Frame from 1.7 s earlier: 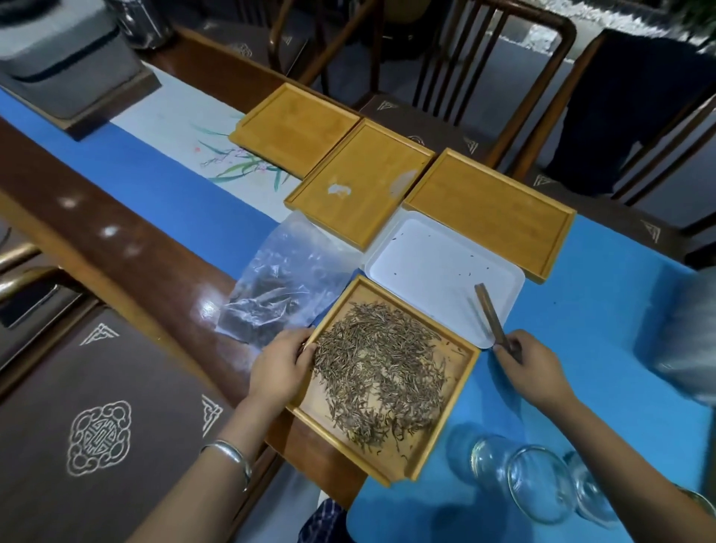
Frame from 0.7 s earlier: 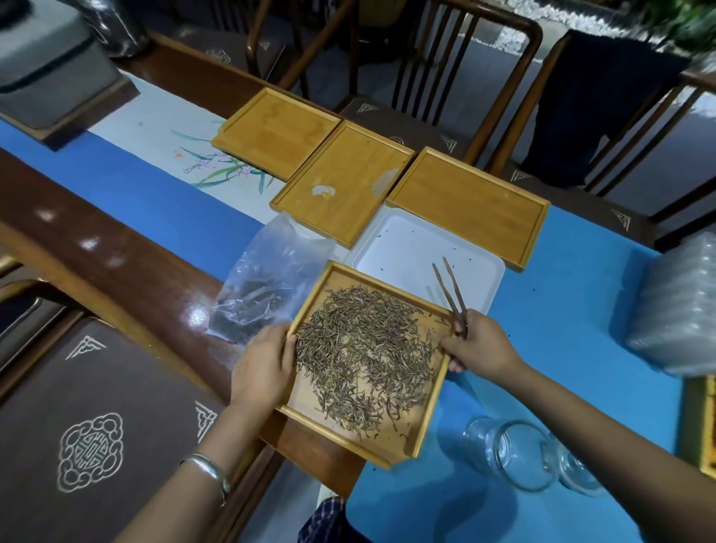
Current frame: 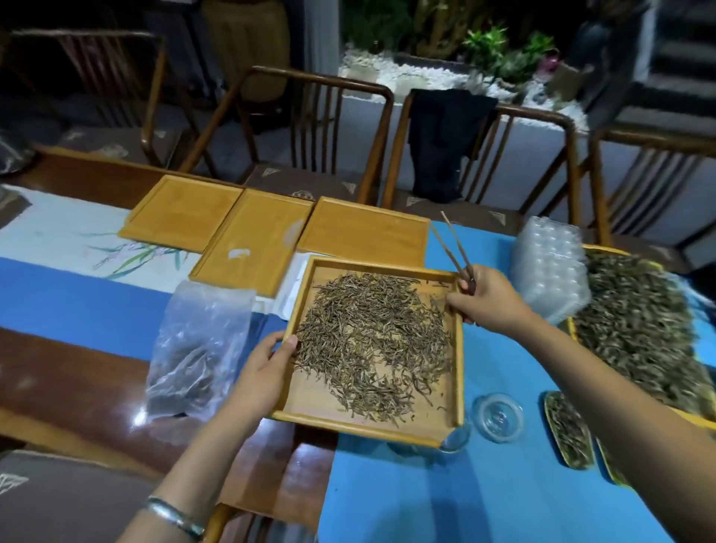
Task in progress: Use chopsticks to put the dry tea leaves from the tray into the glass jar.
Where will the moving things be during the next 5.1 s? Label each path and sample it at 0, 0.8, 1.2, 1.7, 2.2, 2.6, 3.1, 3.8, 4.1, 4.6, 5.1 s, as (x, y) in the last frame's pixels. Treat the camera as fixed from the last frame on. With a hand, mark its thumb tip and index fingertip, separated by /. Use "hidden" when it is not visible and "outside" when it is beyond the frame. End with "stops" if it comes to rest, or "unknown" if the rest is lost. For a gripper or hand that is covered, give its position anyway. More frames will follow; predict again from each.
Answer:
square deep bamboo tea tray: (373, 349) (399, 329) (389, 334) (385, 328) stops
wooden tongs (chopsticks): (458, 253) (540, 374) (477, 387) (456, 408) (481, 434) (467, 358) (468, 401) (482, 451) (435, 406) (453, 435) (479, 448)
left hand: (293, 337)/(300, 340) (325, 320)/(330, 318) (318, 325)/(315, 318) stops
right hand: (452, 298)/(467, 291) (559, 402)/(543, 414) (490, 411)/(493, 398) (471, 427)/(464, 406) (502, 459)/(500, 443) (480, 380)/(483, 365) (478, 430)/(482, 411) (493, 494)/(495, 470) (445, 431)/(445, 405) (468, 465)/(464, 440) (499, 487)/(494, 464)

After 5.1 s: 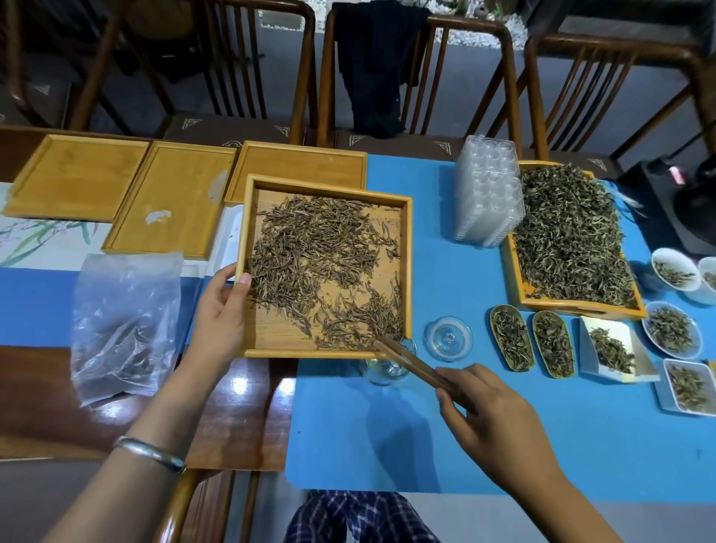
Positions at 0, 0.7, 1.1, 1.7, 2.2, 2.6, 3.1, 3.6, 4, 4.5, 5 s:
wooden tongs (chopsticks): (418, 368) (428, 366) (405, 364) (418, 320) (415, 339) (422, 367) (340, 345) (387, 355) (413, 366) (378, 353) (323, 338)
right hand: (439, 399)/(433, 380) (449, 395)/(446, 380) (425, 384)/(418, 373) (436, 344)/(432, 326) (431, 367)/(430, 345) (437, 399)/(433, 379) (369, 372)/(359, 346) (409, 383)/(395, 354) (434, 398)/(425, 373) (402, 377)/(391, 351) (354, 369)/(343, 340)

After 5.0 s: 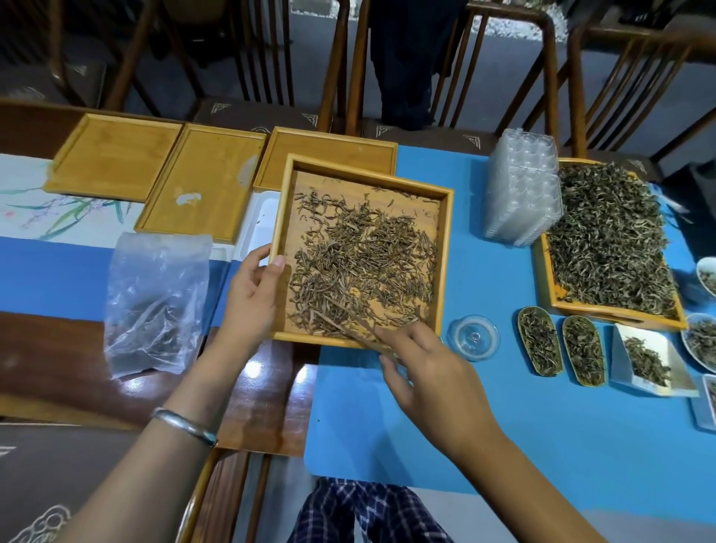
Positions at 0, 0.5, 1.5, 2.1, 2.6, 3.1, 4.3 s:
wooden tongs (chopsticks): (354, 328) (415, 348) (442, 339) (451, 363) (413, 350) (442, 351) (445, 317)
right hand: (384, 361)/(374, 332) (436, 381)/(425, 351) (463, 371)/(457, 346) (471, 399)/(467, 380) (422, 371)/(414, 346) (468, 379)/(452, 350) (464, 346)/(469, 329)

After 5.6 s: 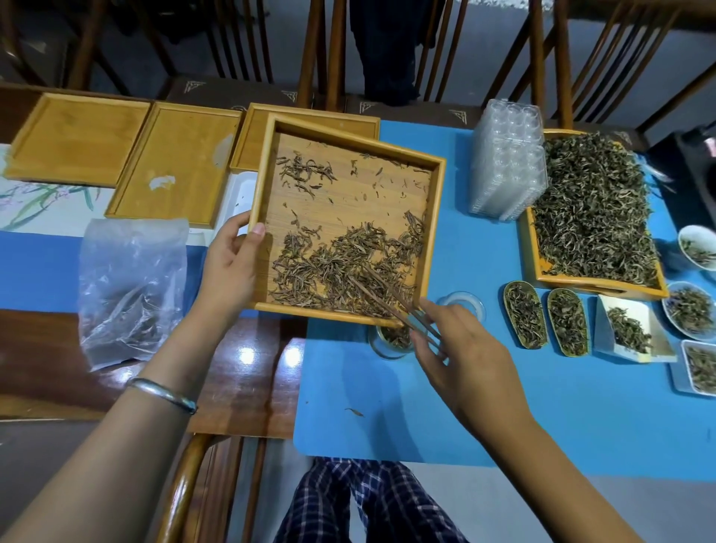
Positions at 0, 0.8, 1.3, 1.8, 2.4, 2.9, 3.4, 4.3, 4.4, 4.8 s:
wooden tongs (chopsticks): (395, 305) (413, 326) (437, 313) (432, 231) (421, 304) (434, 341) (319, 289) (398, 324) (403, 324) (429, 345)
right hand: (412, 337)/(415, 307) (438, 362)/(435, 340) (457, 343)/(455, 328) (447, 246)/(454, 240) (442, 344)/(447, 325) (457, 381)/(458, 361) (349, 314)/(347, 293) (421, 353)/(416, 330) (428, 357)/(424, 337) (455, 375)/(449, 358)

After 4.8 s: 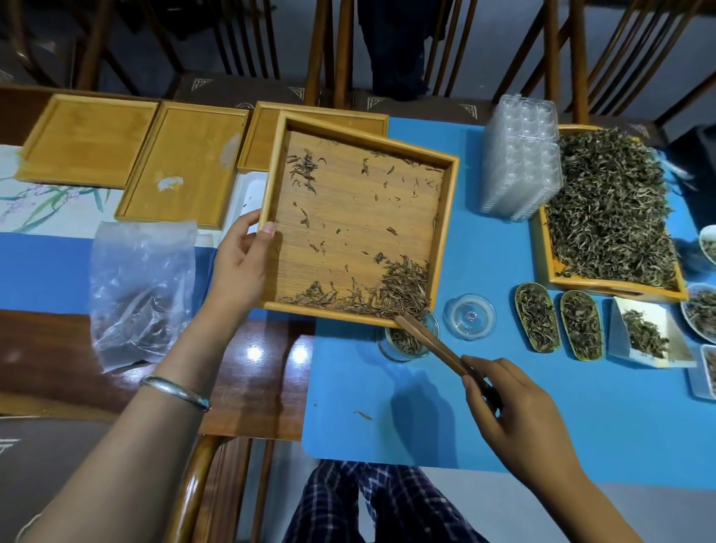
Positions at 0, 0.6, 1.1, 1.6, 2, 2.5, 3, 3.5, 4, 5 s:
square deep bamboo tea tray: (358, 221) (361, 218) (364, 213) (368, 210) (368, 208) (368, 205) (370, 205) (370, 203) (370, 205) (376, 198)
wooden tongs (chopsticks): (440, 352) (452, 304) (443, 335) (457, 324) (377, 277) (347, 291) (400, 296) (334, 286) (415, 302) (450, 280)
left hand: (268, 223)/(274, 213) (272, 215)/(278, 206) (276, 208)/(282, 198) (276, 204)/(281, 193) (277, 202)/(280, 189) (278, 204)/(281, 190) (279, 202)/(283, 189) (279, 202)/(280, 188) (281, 202)/(283, 191) (287, 200)/(285, 185)
right hand: (466, 383)/(460, 366) (471, 332)/(472, 314) (465, 373)/(466, 351) (479, 356)/(480, 341) (409, 303)/(405, 278) (389, 313)/(378, 292) (438, 319)/(431, 294) (381, 298)/(369, 281) (460, 317)/(451, 294) (474, 318)/(473, 295)

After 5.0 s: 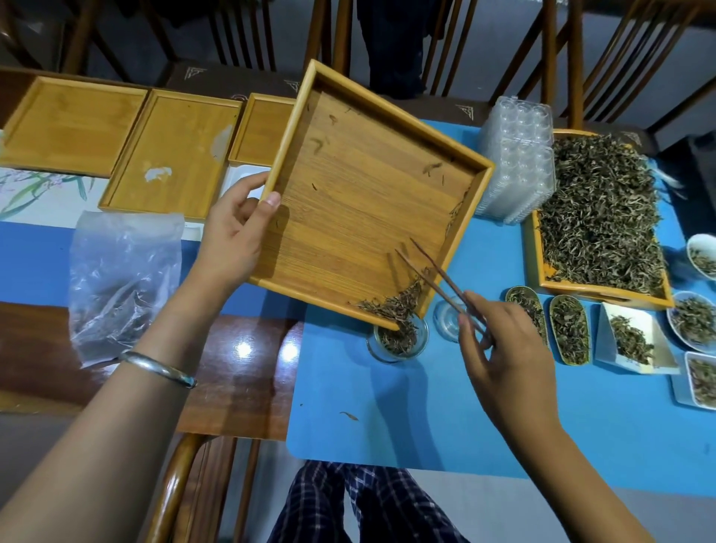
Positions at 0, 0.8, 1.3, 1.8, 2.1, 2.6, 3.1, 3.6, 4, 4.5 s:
wooden tongs (chopsticks): (441, 282) (434, 341) (454, 262) (465, 212) (441, 279) (421, 347) (415, 314) (426, 348) (352, 308) (427, 340)
left hand: (276, 195)/(275, 179) (278, 193)/(278, 176) (279, 191)/(278, 175) (279, 191)/(278, 176) (279, 192)/(277, 176) (278, 193)/(277, 177) (282, 190)/(283, 174) (281, 195)/(281, 178) (290, 192)/(288, 169) (290, 188)/(291, 165)
right hand: (464, 321)/(463, 297) (455, 377)/(455, 349) (468, 302)/(480, 272) (470, 249)/(485, 228) (445, 323)/(455, 301) (427, 397)/(434, 369) (437, 351)/(439, 328) (445, 389)/(448, 363) (388, 338)/(386, 314) (463, 369)/(457, 342)

